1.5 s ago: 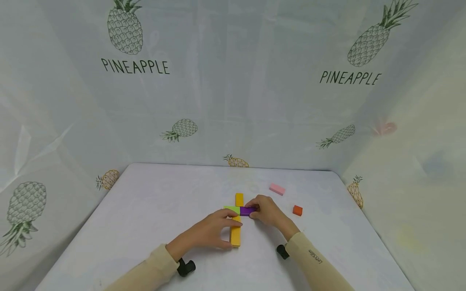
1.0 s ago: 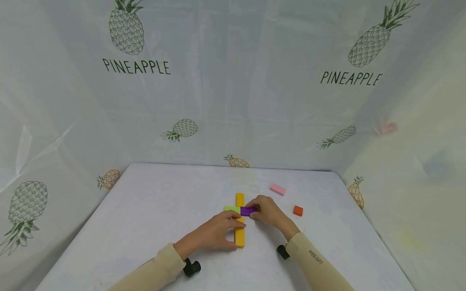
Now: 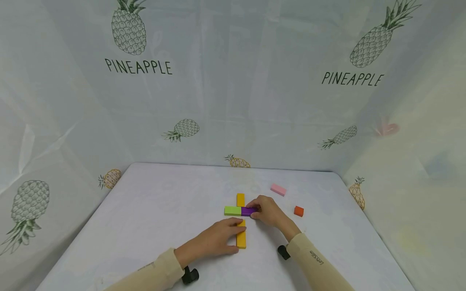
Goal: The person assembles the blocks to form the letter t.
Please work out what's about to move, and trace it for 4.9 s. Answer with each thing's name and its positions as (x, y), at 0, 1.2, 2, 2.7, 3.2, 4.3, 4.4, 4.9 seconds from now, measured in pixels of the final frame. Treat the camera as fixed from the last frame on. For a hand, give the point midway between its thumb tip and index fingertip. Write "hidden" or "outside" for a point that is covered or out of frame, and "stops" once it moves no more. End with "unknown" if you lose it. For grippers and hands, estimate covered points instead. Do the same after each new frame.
right hand: (249, 214) (249, 215) (249, 215) (249, 214) (250, 214) (265, 213) (271, 213) (298, 213)

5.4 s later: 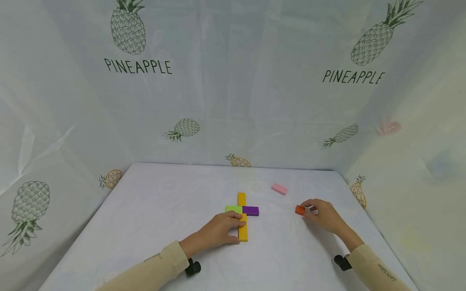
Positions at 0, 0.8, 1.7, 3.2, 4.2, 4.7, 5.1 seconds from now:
red-orange square block: (300, 210) (300, 210) (300, 211) (274, 240) (251, 248) stops
right hand: (306, 215) (305, 215) (306, 216) (278, 246) (253, 255) (251, 256) (249, 256)

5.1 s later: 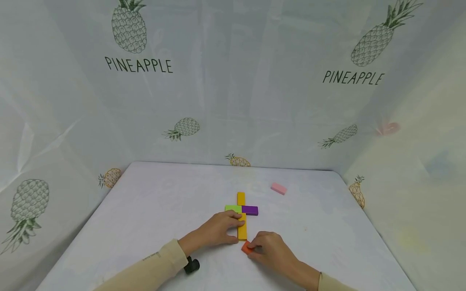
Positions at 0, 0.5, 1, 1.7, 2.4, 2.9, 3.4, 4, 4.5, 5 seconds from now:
right hand: (248, 255) (248, 254) (248, 254) (248, 254) (257, 237) (274, 204) (282, 192) stops

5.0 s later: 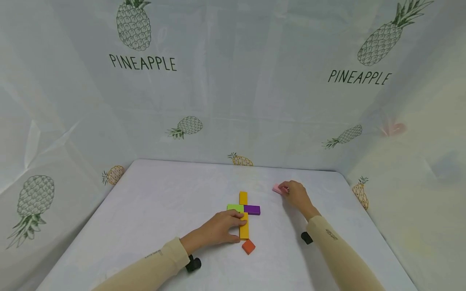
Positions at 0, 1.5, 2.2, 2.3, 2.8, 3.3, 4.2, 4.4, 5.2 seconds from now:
pink rectangular block: (280, 190) (281, 211) (278, 233) (277, 235) (273, 248) (267, 253) stops
right hand: (283, 191) (285, 216) (281, 239) (281, 243) (276, 255) (270, 260) stops

